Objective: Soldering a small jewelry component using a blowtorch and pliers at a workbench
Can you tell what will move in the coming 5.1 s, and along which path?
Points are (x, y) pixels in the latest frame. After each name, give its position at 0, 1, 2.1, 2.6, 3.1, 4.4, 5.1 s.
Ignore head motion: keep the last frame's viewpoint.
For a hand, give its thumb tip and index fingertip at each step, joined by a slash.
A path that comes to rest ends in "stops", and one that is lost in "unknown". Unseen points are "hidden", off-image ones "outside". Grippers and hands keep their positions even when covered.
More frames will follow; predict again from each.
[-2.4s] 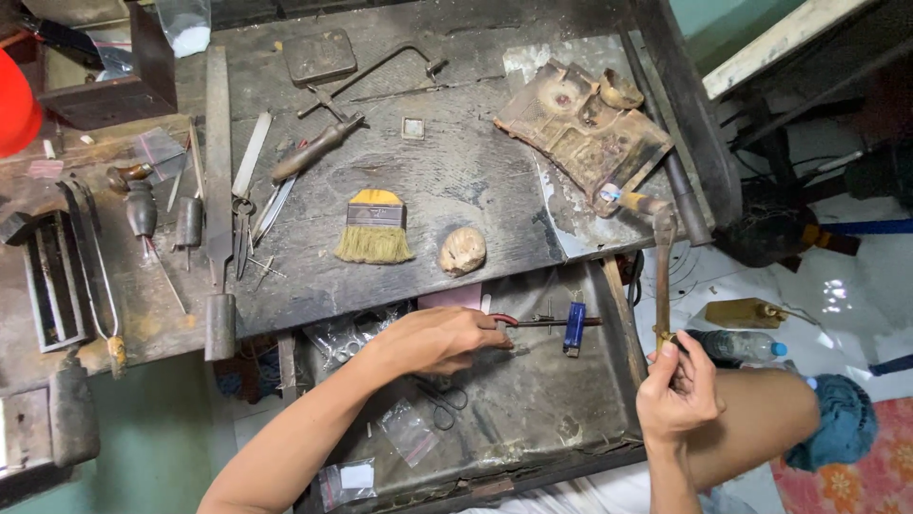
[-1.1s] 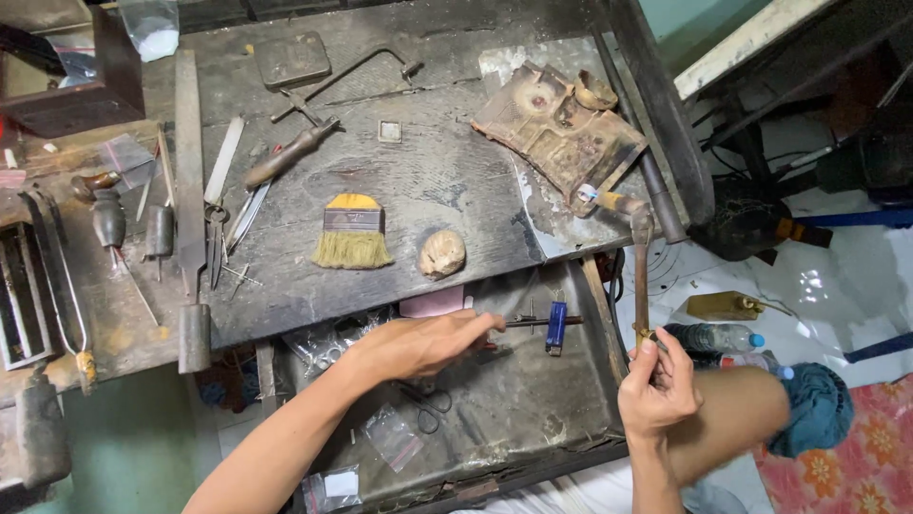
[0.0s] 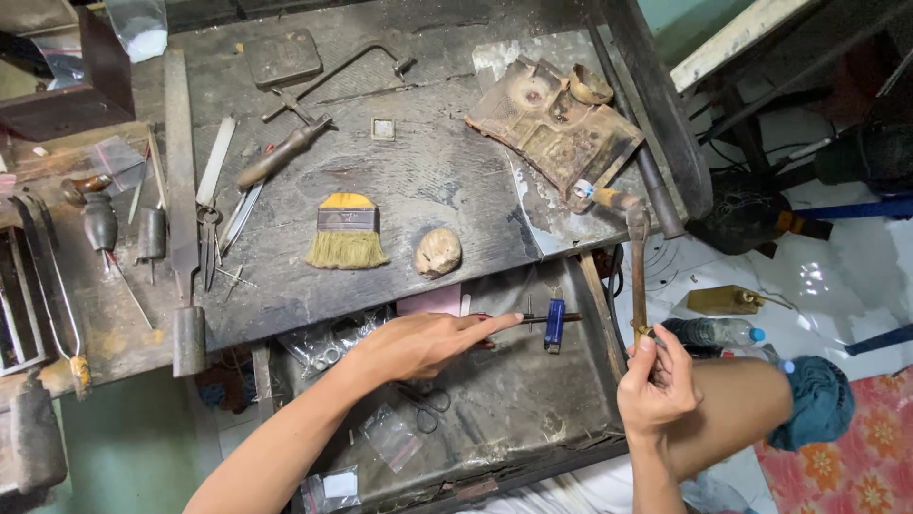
left hand: (420, 343)/(511, 313) (425, 333)/(500, 318) (480, 358)/(476, 336) (482, 360)/(477, 336) (475, 357)/(468, 341) (458, 335)/(471, 336) (458, 338)/(473, 331)

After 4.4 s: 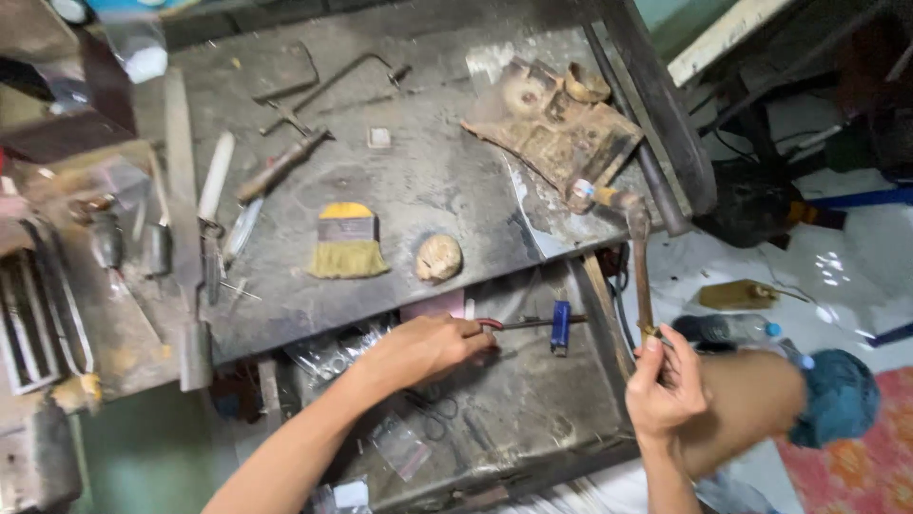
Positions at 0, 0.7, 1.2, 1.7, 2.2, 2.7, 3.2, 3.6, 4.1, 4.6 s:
left hand: (463, 343)/(476, 343) (463, 345)/(479, 338) (463, 342)/(478, 333) (463, 340)/(484, 327) (456, 334)/(478, 325) (463, 339)/(483, 326) (459, 340)/(482, 328) (459, 340)/(473, 333) stops

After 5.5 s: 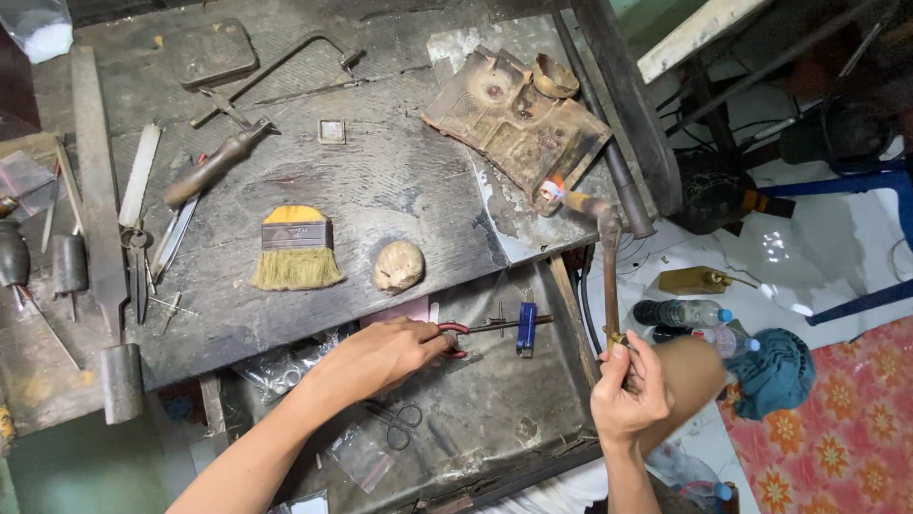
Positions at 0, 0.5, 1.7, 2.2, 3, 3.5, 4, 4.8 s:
brass gas blowtorch: (611, 277) (612, 278) (603, 286) (624, 299) (614, 305) (609, 296) stops
left hand: (426, 355)/(440, 349) (443, 367)/(474, 357) (627, 390)/(602, 343) (632, 396)/(621, 357) (627, 395)/(616, 353) (625, 390)/(614, 349) (629, 394)/(615, 349) (627, 407)/(588, 348)
right hand: (624, 346)/(633, 335) (626, 348)/(636, 337) (610, 366)/(618, 351) (617, 304)/(631, 279) (565, 256)/(572, 243) (606, 221)/(577, 212) (577, 284)/(590, 268) (605, 369)/(607, 355)

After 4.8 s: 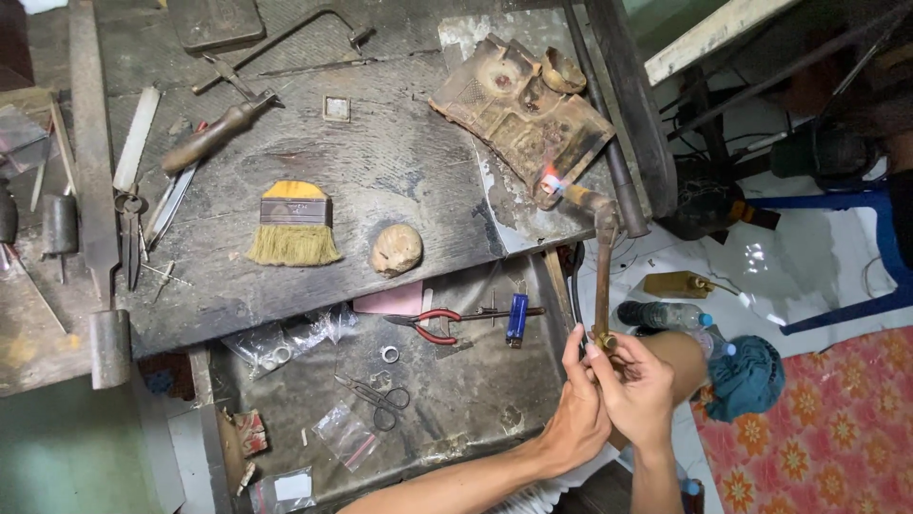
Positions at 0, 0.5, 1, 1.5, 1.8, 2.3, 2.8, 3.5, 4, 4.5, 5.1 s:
left hand: (610, 387)/(577, 329) (552, 428)/(561, 365) (462, 368)/(486, 343) (410, 368)/(453, 353) (407, 362)/(447, 349) (418, 365)/(443, 356) (411, 363)/(437, 356) (417, 366)/(433, 367) (416, 365)/(429, 367) (416, 362)/(431, 363) (411, 361)/(432, 359)
right hand: (591, 350)/(594, 338) (599, 339)/(620, 315) (608, 339)/(617, 330) stops

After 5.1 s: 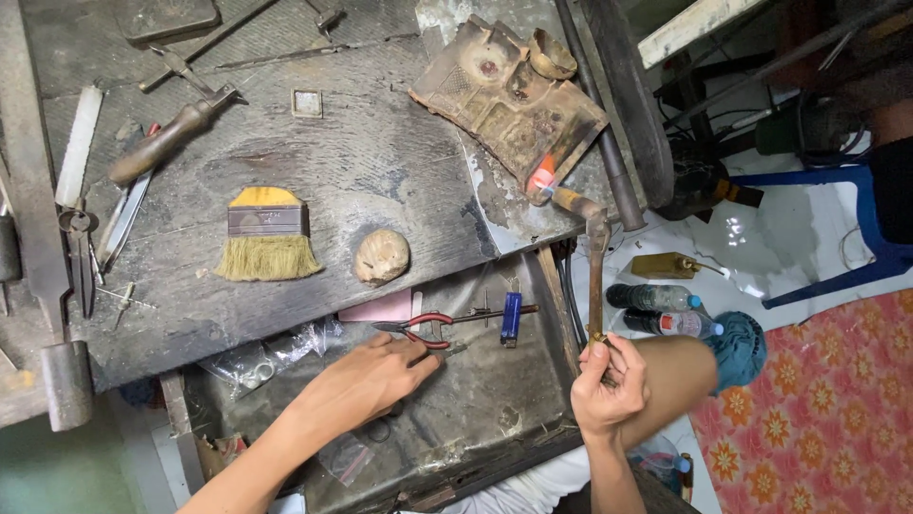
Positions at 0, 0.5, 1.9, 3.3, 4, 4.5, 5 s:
brass gas blowtorch: (595, 280) (593, 281) (591, 280) (590, 281) (588, 281) (589, 281) (656, 230)
right hand: (603, 344)/(612, 336) (602, 344)/(611, 336) (599, 349)/(609, 338) (598, 349)/(607, 340) (599, 345)/(608, 336) (600, 345)/(609, 337) (686, 290)/(685, 280)

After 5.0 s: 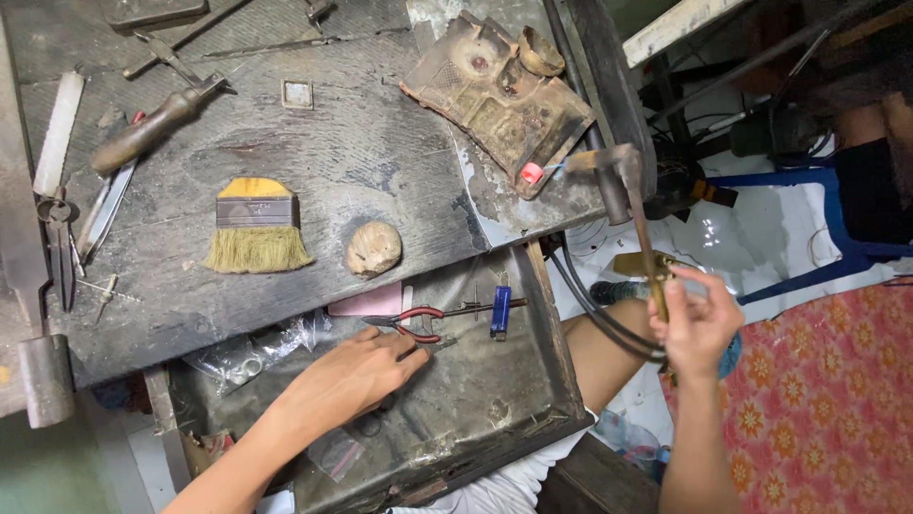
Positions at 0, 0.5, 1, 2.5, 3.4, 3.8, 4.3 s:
brass gas blowtorch: (641, 226) (638, 207) (638, 204) (636, 199) (653, 149) outside outside
right hand: (669, 283)/(668, 273) (676, 247)/(675, 243) (679, 241)/(678, 235) (680, 231)/(679, 226) (699, 206)/(700, 171) (622, 41)/outside (613, 17)/(633, 2)

